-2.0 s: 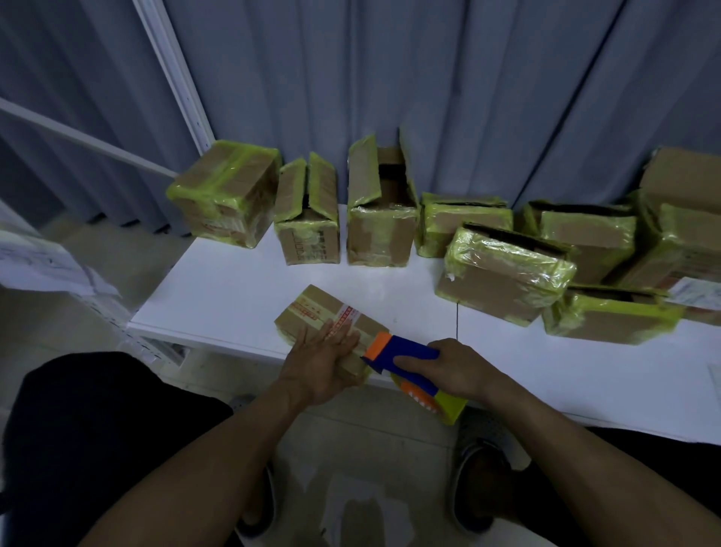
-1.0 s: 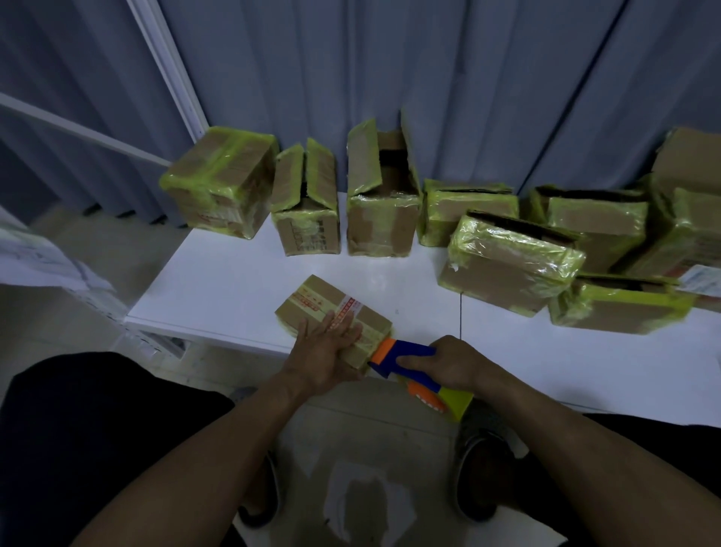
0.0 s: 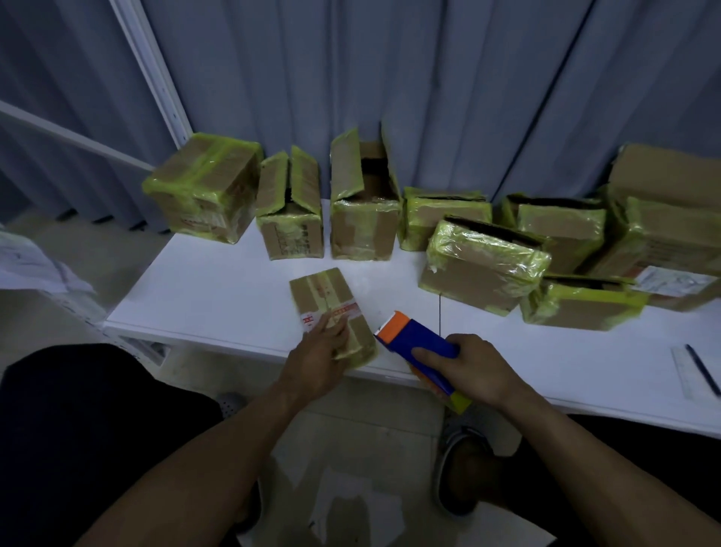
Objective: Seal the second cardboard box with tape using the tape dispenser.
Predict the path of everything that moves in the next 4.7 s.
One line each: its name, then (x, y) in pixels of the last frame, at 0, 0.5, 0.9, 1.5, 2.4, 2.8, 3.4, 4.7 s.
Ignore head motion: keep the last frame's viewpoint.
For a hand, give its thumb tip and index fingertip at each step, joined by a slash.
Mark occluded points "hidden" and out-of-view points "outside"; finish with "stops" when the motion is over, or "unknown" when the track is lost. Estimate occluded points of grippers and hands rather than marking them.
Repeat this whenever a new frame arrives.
blue and orange tape dispenser: (422, 351) (413, 344) (387, 332) (384, 332) (374, 339) (378, 346) (376, 343) (370, 345)
left hand: (350, 356)/(349, 319) (354, 325)/(349, 302) (328, 302)/(334, 305) (330, 316)/(335, 308) (316, 313)/(319, 312) (290, 320)/(293, 319) (297, 337)/(299, 333) (313, 346)/(295, 335)
right hand: (415, 348)/(436, 364) (409, 348)/(427, 352) (379, 353)/(403, 345) (379, 358)/(396, 343) (371, 362)/(391, 346) (372, 371)/(392, 350) (363, 348)/(396, 344) (354, 350)/(385, 328)

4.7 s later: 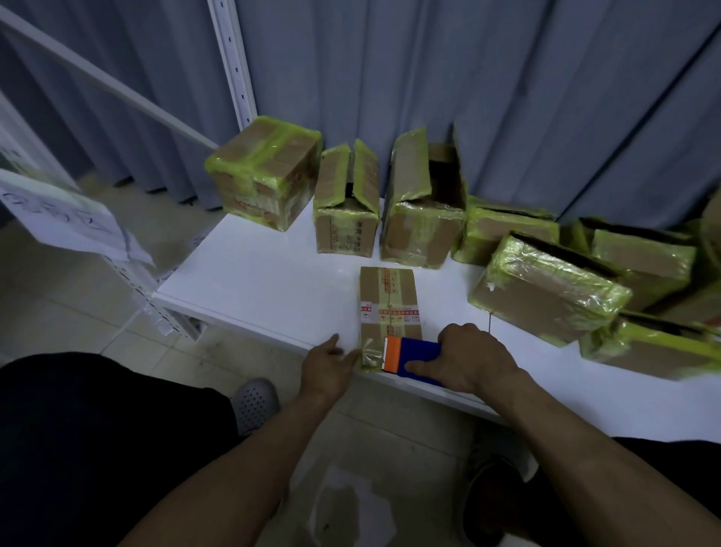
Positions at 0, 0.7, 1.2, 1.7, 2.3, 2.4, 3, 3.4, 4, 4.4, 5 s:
blue and orange tape dispenser: (421, 360) (422, 362) (424, 362) (430, 364) (435, 367) (435, 368) (452, 370) (440, 371) (435, 376) (441, 376) (424, 370)
small flat cardboard box with red and white tape: (390, 317) (389, 318) (391, 318) (391, 318) (391, 319) (389, 320) (385, 319) (382, 317) (372, 315) stops
left hand: (358, 350)/(339, 335) (375, 361)/(374, 345) (374, 373)/(381, 351) (366, 368)/(378, 345) (381, 372)/(391, 346) (385, 368)/(388, 348) (365, 380)/(374, 357) (363, 376)/(393, 344) (363, 365)/(371, 350) (374, 354)/(373, 344) (375, 375)/(380, 355)
right hand: (406, 363)/(438, 343) (406, 367)/(437, 346) (409, 367)/(440, 352) (416, 367)/(448, 355) (421, 370)/(454, 358) (421, 371)/(453, 359) (437, 374)/(474, 367) (425, 374)/(456, 359) (420, 380)/(453, 373) (426, 377)/(466, 379) (408, 370)/(445, 374)

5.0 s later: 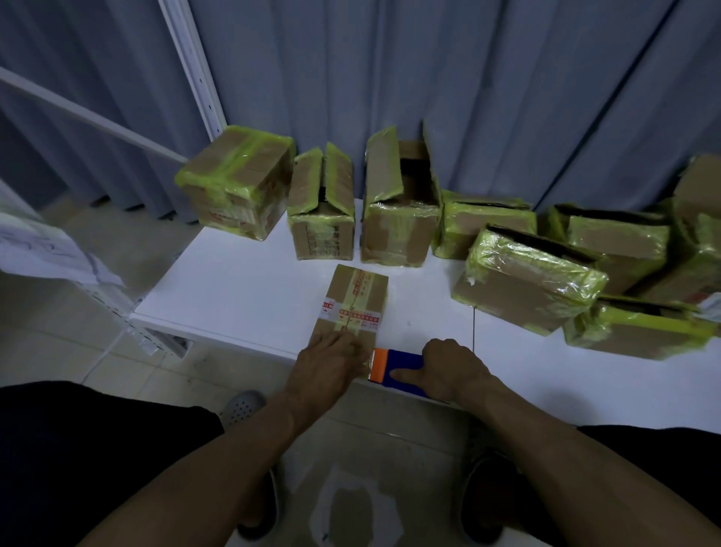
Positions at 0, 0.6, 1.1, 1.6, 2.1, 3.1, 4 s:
blue and orange tape dispenser: (407, 371) (402, 369) (410, 362) (417, 343) (426, 342) (443, 337) (420, 347)
small flat cardboard box with red and white tape: (350, 317) (346, 317) (338, 317) (352, 323) (363, 326) (382, 315) (381, 316)
left hand: (359, 380)/(363, 360) (349, 386)/(361, 363) (342, 377)/(348, 364) (339, 378)/(357, 355) (361, 329)/(331, 296) (380, 366)/(386, 314) (351, 314)/(359, 316)
right hand: (390, 372)/(428, 373) (388, 369)/(416, 353) (395, 359)/(428, 352) (403, 341)/(445, 358) (413, 339)/(451, 358) (433, 335)/(462, 356) (420, 353)/(434, 360)

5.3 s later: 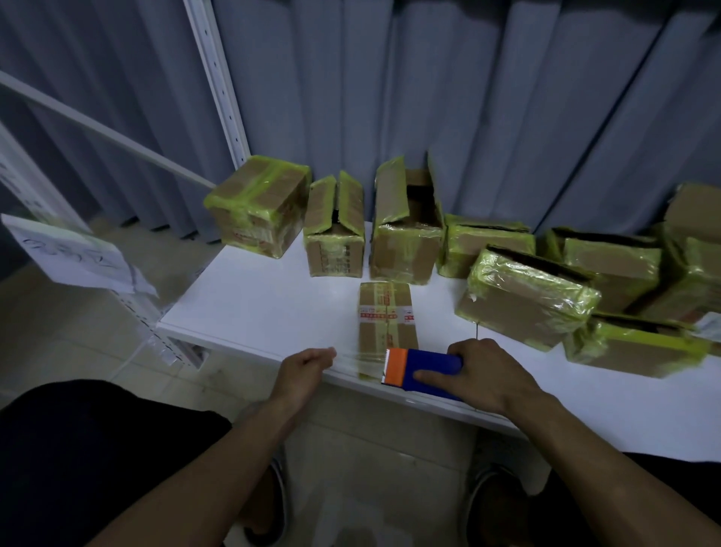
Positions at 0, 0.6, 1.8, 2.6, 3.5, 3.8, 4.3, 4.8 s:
blue and orange tape dispenser: (425, 371) (416, 363) (418, 363) (419, 365) (435, 374) (434, 375) (445, 379) (422, 378)
left hand: (333, 352)/(336, 350) (340, 358)/(339, 358) (365, 362)/(367, 352) (381, 356)/(378, 361) (373, 378)/(390, 351) (386, 373)/(396, 347) (381, 369)/(391, 347) (351, 390)/(376, 360)
right hand: (415, 373)/(451, 379) (402, 365)/(435, 359) (404, 363)/(436, 354) (405, 367)/(437, 361) (422, 372)/(454, 369) (422, 374)/(455, 372) (432, 378)/(465, 377) (408, 379)/(441, 376)

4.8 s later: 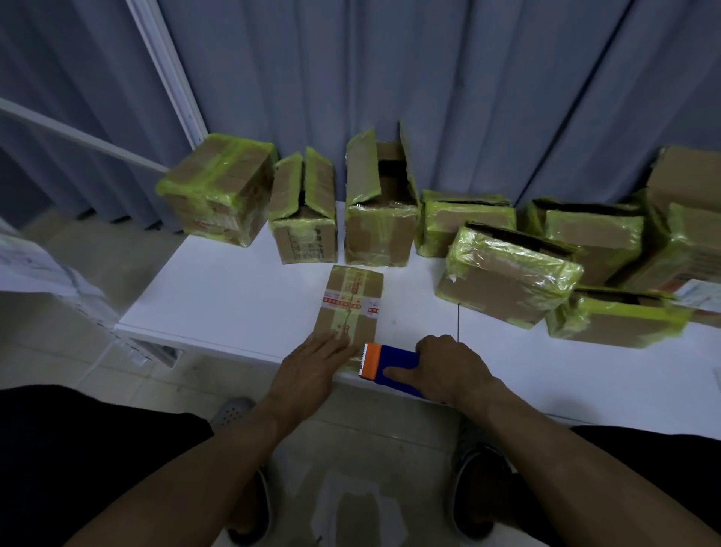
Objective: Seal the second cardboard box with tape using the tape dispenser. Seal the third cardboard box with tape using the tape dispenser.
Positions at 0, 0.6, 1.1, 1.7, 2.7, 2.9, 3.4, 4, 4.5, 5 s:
blue and orange tape dispenser: (400, 369) (420, 377) (418, 374) (402, 370) (421, 351) (428, 348) (427, 346) (304, 280) (262, 269) (305, 224)
small flat cardboard box with red and white tape: (349, 316) (353, 318) (353, 316) (351, 314) (347, 314) (371, 325) (373, 323) (212, 286) (177, 256) (180, 262)
left hand: (327, 384)/(352, 351) (346, 359)/(354, 341) (336, 391)/(360, 358) (355, 381)/(367, 348) (364, 361)/(352, 334) (367, 374)/(371, 357) (363, 358)/(355, 309) (221, 313)/(192, 298) (187, 273)/(165, 272) (258, 230)/(248, 218)
right hand: (384, 371)/(420, 364) (407, 379)/(445, 376) (403, 376)/(440, 370) (389, 371)/(422, 359) (408, 348)/(447, 365) (414, 343)/(454, 367) (417, 342)/(453, 361) (288, 273)/(323, 294) (250, 267)/(280, 279) (292, 212)/(327, 244)

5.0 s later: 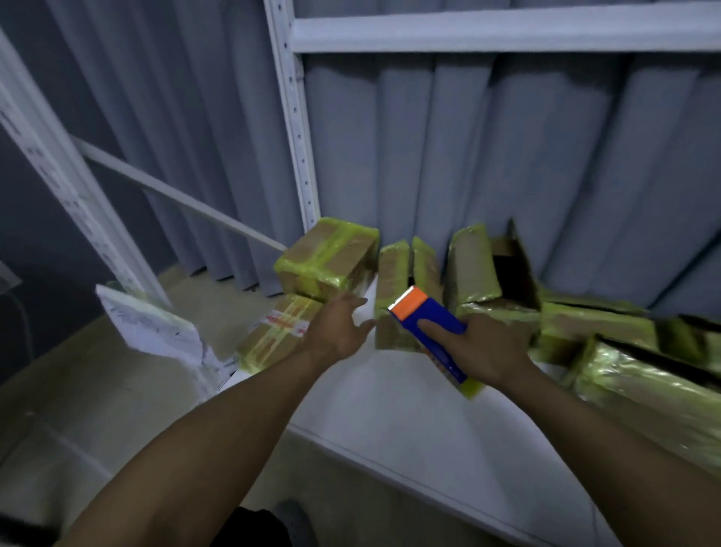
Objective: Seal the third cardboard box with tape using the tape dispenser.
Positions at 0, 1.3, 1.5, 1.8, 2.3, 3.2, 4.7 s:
blue and orange tape dispenser: (433, 328) (529, 366) (547, 368) (548, 373) (535, 390) (529, 374) (508, 385)
narrow cardboard box with yellow-taped flaps: (408, 293) (447, 402) (454, 405) (462, 408) (511, 451) stops
left hand: (374, 322)/(363, 307) (506, 426)/(478, 415) (481, 427)/(489, 362) (452, 434)/(447, 361) (472, 469)/(477, 420) (445, 342)/(457, 342) (433, 352)/(440, 358)
right hand: (423, 316)/(453, 351) (513, 348)/(540, 380) (533, 353)/(567, 385) (534, 359)/(574, 393) (528, 371)/(549, 411) (521, 373)/(540, 389) (506, 391)/(530, 402)

